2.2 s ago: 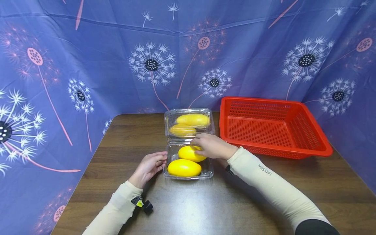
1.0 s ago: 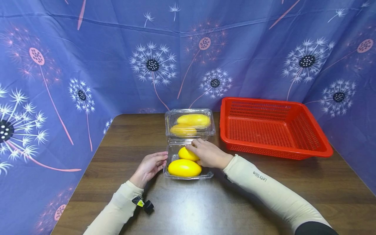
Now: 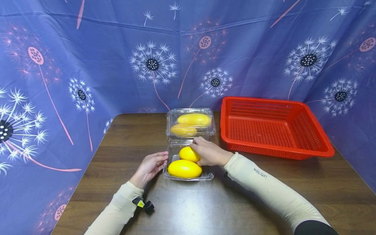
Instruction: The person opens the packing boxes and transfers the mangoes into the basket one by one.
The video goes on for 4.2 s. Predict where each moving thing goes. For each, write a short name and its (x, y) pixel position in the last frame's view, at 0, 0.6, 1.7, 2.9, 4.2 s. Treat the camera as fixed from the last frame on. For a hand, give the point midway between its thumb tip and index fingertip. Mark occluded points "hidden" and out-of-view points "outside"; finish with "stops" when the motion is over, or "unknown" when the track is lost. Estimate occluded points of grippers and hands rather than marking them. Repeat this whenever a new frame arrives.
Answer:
yellow mango: (192, 155) (192, 154) (192, 152) (197, 133) (235, 101)
right hand: (198, 158) (198, 157) (196, 154) (203, 134) (241, 100)

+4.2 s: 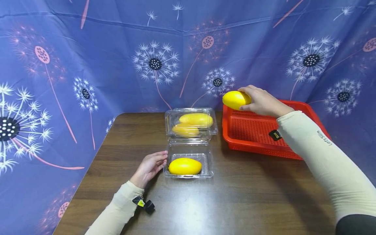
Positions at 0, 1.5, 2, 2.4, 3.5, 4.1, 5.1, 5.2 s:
yellow mango: (237, 101) (240, 118) stops
right hand: (243, 99) (245, 117) (247, 118) (249, 116) (248, 114) (246, 118) stops

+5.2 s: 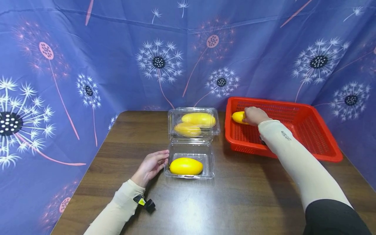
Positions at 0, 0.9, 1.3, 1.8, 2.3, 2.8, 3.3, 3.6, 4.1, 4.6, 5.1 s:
right hand: (249, 119) (249, 117) (248, 117) (246, 117) (243, 114) (237, 114) (231, 115) (228, 117) (222, 123) (213, 128) (205, 136)

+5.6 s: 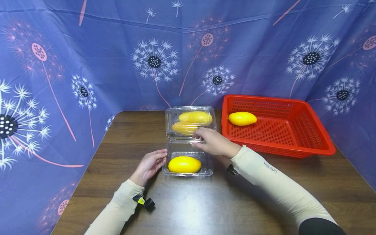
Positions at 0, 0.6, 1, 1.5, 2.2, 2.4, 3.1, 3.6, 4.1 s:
right hand: (196, 144) (189, 156) (187, 162) (185, 165) (183, 165) (183, 165) (183, 165) (185, 164) (188, 163)

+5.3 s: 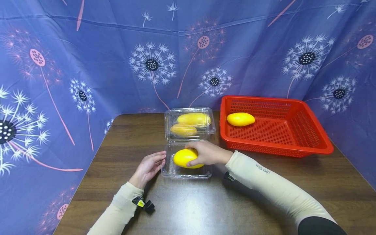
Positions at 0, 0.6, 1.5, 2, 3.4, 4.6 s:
yellow mango: (189, 159) (189, 154) (193, 142) (198, 132) (211, 120) (227, 113)
right hand: (189, 158) (190, 154) (193, 141) (200, 130) (213, 118) (229, 110)

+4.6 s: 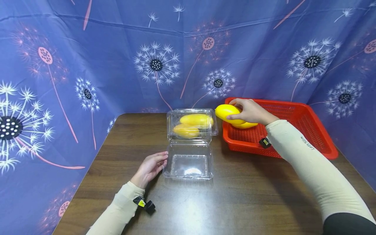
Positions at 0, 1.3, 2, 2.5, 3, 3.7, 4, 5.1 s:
yellow mango: (230, 114) (247, 114) (256, 114) (265, 116) (269, 118) (267, 124) (263, 125) (256, 124)
right hand: (232, 111) (250, 112) (259, 111) (268, 113) (272, 116) (267, 121) (264, 122) (261, 119)

